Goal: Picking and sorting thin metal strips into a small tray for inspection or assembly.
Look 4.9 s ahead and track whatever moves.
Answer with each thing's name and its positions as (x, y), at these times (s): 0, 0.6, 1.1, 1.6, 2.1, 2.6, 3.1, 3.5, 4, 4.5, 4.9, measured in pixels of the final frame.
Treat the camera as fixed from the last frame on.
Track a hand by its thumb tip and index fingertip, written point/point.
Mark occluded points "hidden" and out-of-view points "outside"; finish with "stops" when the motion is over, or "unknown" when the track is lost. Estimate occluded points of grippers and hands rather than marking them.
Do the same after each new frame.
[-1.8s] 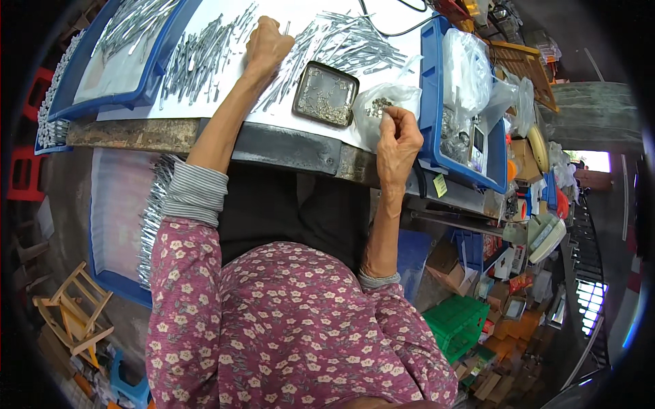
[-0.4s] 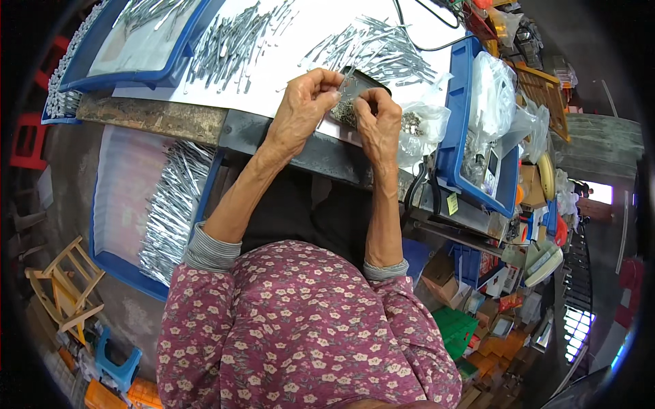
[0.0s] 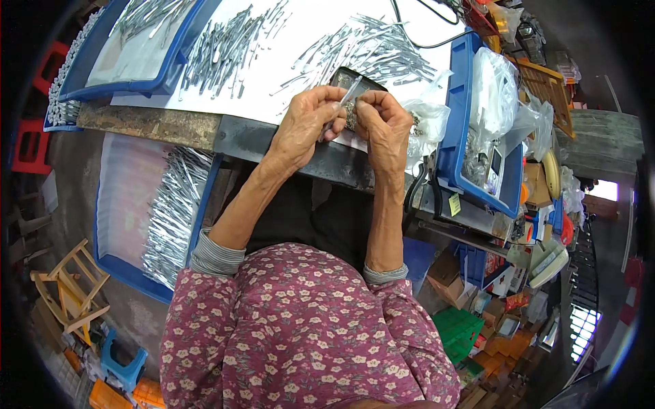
thin silver metal strip: (345, 97) (345, 108) (349, 112) (349, 112) (353, 114) (352, 114) (351, 112) (353, 117) (358, 118) (359, 114) (351, 112)
left hand: (342, 104)/(350, 98) (340, 108)/(345, 103) (343, 114)/(347, 108) (343, 116)/(345, 111) (346, 121)/(348, 120) (342, 119)/(346, 118) (341, 118)/(344, 119) (343, 122)/(348, 121) (346, 121)/(350, 119) (342, 121)/(346, 120) (340, 116)/(344, 115)
right hand: (362, 103)/(360, 101) (366, 107)/(365, 106) (362, 114)/(364, 106) (361, 112)/(363, 106) (359, 115)/(365, 110) (361, 115)/(365, 106) (361, 115)/(369, 107) (363, 120)/(371, 110) (365, 121)/(374, 112) (368, 120)/(375, 112) (362, 115)/(372, 110)

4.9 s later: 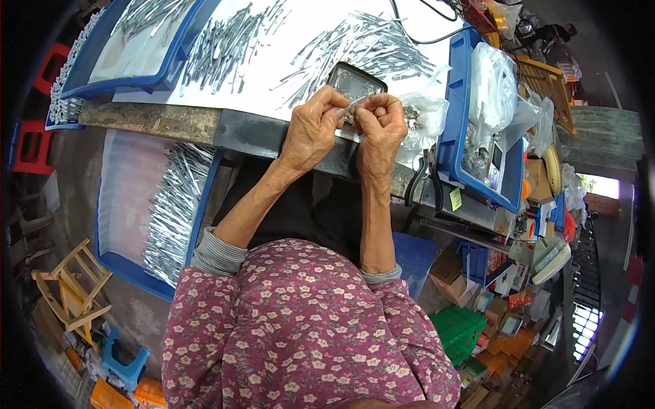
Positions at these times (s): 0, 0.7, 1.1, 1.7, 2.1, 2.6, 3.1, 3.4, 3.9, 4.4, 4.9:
right hand: (361, 108)/(370, 103) (359, 107)/(369, 101) (358, 108)/(367, 103) (357, 109)/(366, 104) (362, 113)/(372, 108) (359, 110)/(368, 103) (361, 110)/(371, 102) (359, 110)/(369, 102) (362, 103)/(366, 93) (405, 109)/(408, 100) (405, 116)/(407, 117)

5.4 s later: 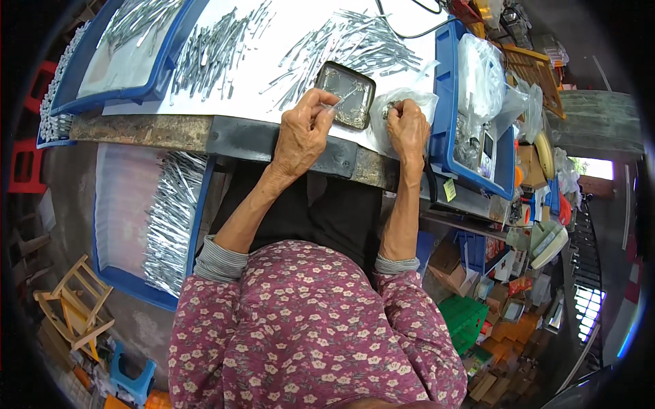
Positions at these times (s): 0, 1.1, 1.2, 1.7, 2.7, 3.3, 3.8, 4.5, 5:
right hand: (395, 110)/(398, 112) (397, 106)/(398, 102) (359, 106)/(360, 102) (342, 106)/(348, 98) (341, 101)/(355, 85) (338, 97)/(348, 91) (348, 92)/(345, 86) (340, 95)/(354, 82) (340, 95)/(353, 82)

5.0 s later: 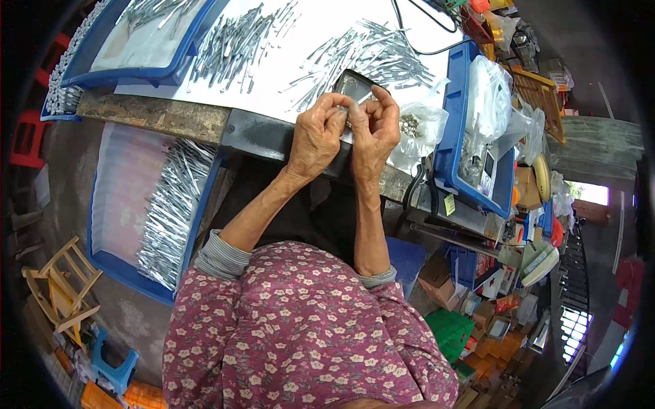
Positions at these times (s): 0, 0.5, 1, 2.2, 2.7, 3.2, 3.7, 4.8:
thin silver metal strip: hidden hidden hidden hidden hidden (317, 65) (353, 83) (364, 92)
left hand: (343, 112)/(347, 107) (344, 112)/(349, 107) (301, 49)/(305, 48) (304, 57)/(305, 44) (301, 58)/(302, 49) (308, 66)/(316, 62) (348, 86)/(349, 87) (358, 99)/(362, 93)
right hand: (359, 103)/(373, 92) (364, 101)/(372, 89) (365, 112)/(377, 99) (362, 107)/(364, 99) (358, 102)/(361, 101) (356, 108)/(362, 107) (365, 107)/(368, 109) (365, 113)/(368, 112)

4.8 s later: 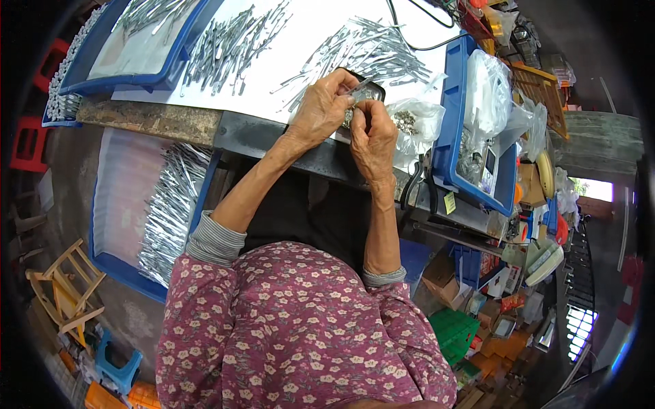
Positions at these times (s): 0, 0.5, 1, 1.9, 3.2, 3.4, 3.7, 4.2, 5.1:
thin silver metal strip: (356, 90) (356, 99) (357, 99) (360, 104) (357, 97) (356, 102) (353, 104) stops
left hand: (350, 97)/(354, 90) (351, 105)/(356, 101) (350, 107)/(355, 103) (351, 110)/(351, 111) (345, 103)/(348, 105) (346, 108)/(349, 111) (347, 111)/(347, 105) (345, 110)/(350, 106) (341, 114)/(346, 110)
right hand: (358, 111)/(360, 110) (362, 104)/(358, 107) (365, 103)/(362, 106) (367, 108)/(364, 113) (372, 99)/(364, 101) (377, 92)/(368, 100) (375, 94)/(366, 101) (372, 95)/(363, 103) (405, 124)/(404, 121)

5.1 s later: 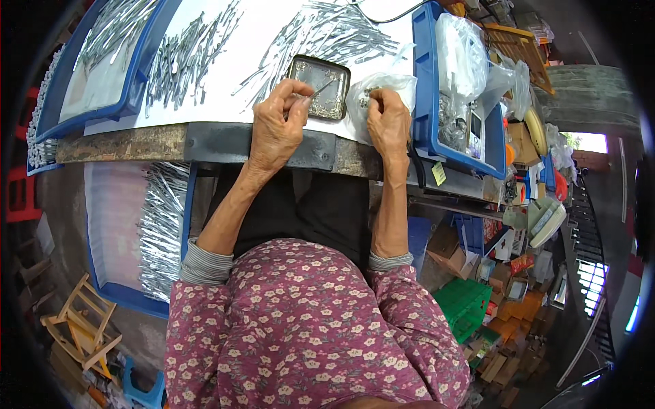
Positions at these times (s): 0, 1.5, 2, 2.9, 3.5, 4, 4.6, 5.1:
thin silver metal strip: (317, 92) (317, 88) (322, 94) (320, 92) (317, 86) (315, 85) (318, 78) (314, 77)
left hand: (306, 102)/(310, 96) (310, 99)/(314, 93) (315, 100)/(320, 95) (313, 99)/(316, 97) (306, 93)/(313, 93) (309, 92)/(314, 89) (314, 86)/(317, 82) (307, 85)/(311, 80)
right hand: (378, 100)/(377, 97) (376, 97)/(377, 95) (330, 99)/(335, 92) (327, 97)/(341, 80) unknown

